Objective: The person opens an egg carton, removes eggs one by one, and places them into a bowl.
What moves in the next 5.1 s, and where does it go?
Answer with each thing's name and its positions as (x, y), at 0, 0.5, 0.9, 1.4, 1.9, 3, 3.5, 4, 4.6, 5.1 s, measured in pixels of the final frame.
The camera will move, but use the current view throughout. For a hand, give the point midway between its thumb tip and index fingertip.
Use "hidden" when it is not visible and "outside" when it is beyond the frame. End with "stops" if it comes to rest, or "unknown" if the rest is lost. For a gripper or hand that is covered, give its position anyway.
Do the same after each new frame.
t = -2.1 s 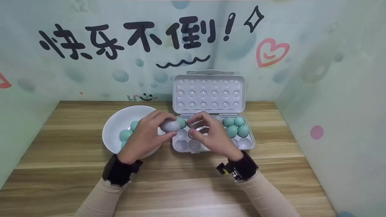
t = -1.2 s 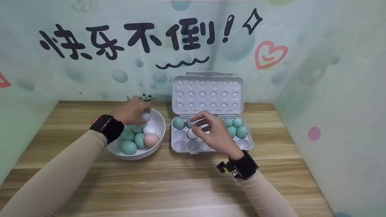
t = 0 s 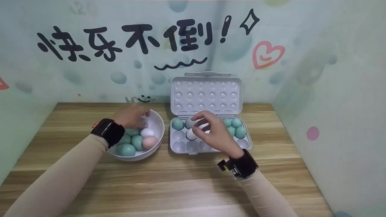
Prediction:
white egg: (191, 134) (191, 134) (191, 134) (191, 135) (191, 135) (190, 126) (184, 130) (174, 126) (151, 116) (151, 123)
left hand: (146, 116) (166, 110) (177, 117) (182, 126) (183, 126) (183, 122) (188, 127) (178, 122) (155, 112) (154, 119)
right hand: (192, 121) (192, 121) (189, 126) (188, 132) (188, 134) (189, 121) (185, 125) (188, 120) stops

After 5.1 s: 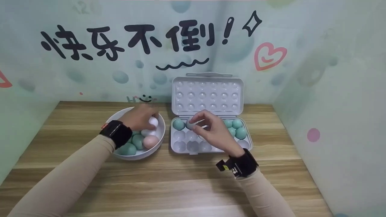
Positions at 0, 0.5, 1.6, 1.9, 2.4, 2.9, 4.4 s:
white egg: hidden hidden (204, 135) (204, 135) (204, 134) (204, 134) (195, 127)
left hand: (155, 119) (154, 120) (178, 112) (188, 119) (194, 130) (195, 131) (191, 123)
right hand: (190, 120) (189, 121) (199, 118) (201, 122) (203, 129) (201, 133) (194, 122)

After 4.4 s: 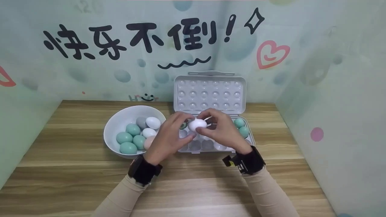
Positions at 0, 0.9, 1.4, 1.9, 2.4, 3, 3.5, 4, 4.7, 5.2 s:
white egg: (197, 125) (171, 118) (158, 123) (158, 129) stops
left hand: (193, 122) (172, 115) (159, 120) (160, 126) (160, 124) (181, 117) (196, 126) (199, 130) stops
right hand: (196, 120) (196, 118) (197, 118) (199, 118) (200, 117) (210, 114) (215, 118) (214, 125) (216, 131) (217, 131)

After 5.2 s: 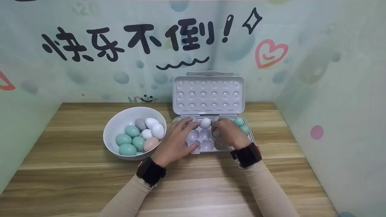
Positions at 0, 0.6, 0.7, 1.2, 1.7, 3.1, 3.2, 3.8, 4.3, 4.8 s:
gray egg: (217, 133) (208, 122) (205, 123) (196, 128) (184, 123) (131, 119) (131, 120) (132, 120) (128, 124) (128, 124)
left hand: (197, 130) (196, 124) (196, 124) (197, 124) (186, 118) (133, 115) (133, 115) (139, 113) (174, 115) (195, 128)
right hand: (216, 132) (206, 118) (204, 118) (197, 122) (200, 119) (203, 119) (203, 119) (207, 117) (225, 122) (227, 132)

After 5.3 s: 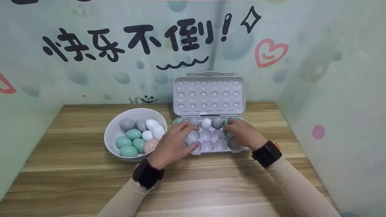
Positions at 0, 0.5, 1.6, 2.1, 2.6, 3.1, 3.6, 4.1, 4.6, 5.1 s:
green egg: (229, 132) (226, 123) (199, 131) (190, 128) (150, 116) (126, 122) (120, 128) stops
left hand: (197, 132) (196, 127) (201, 129) (193, 125) (154, 113) (130, 120) (122, 126) (126, 124) (161, 118) (195, 125)
right hand: (229, 133) (222, 122) (200, 126) (201, 125) (216, 115) (219, 115) (219, 116) (224, 114) (233, 117) (238, 122)

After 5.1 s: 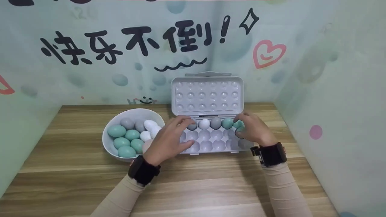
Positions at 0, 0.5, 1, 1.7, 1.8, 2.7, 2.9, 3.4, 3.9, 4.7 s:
green egg: (240, 131) (239, 131) (240, 132) (219, 124) (214, 125) (197, 134) (188, 128) (145, 125) (121, 138) (126, 140)
left hand: (193, 128) (198, 131) (197, 132) (196, 127) (197, 127) (198, 130) (190, 125) (148, 122) (123, 135) (128, 136)
right hand: (236, 124) (237, 129) (239, 131) (217, 120) (212, 122) (199, 129) (202, 127) (207, 123) stops

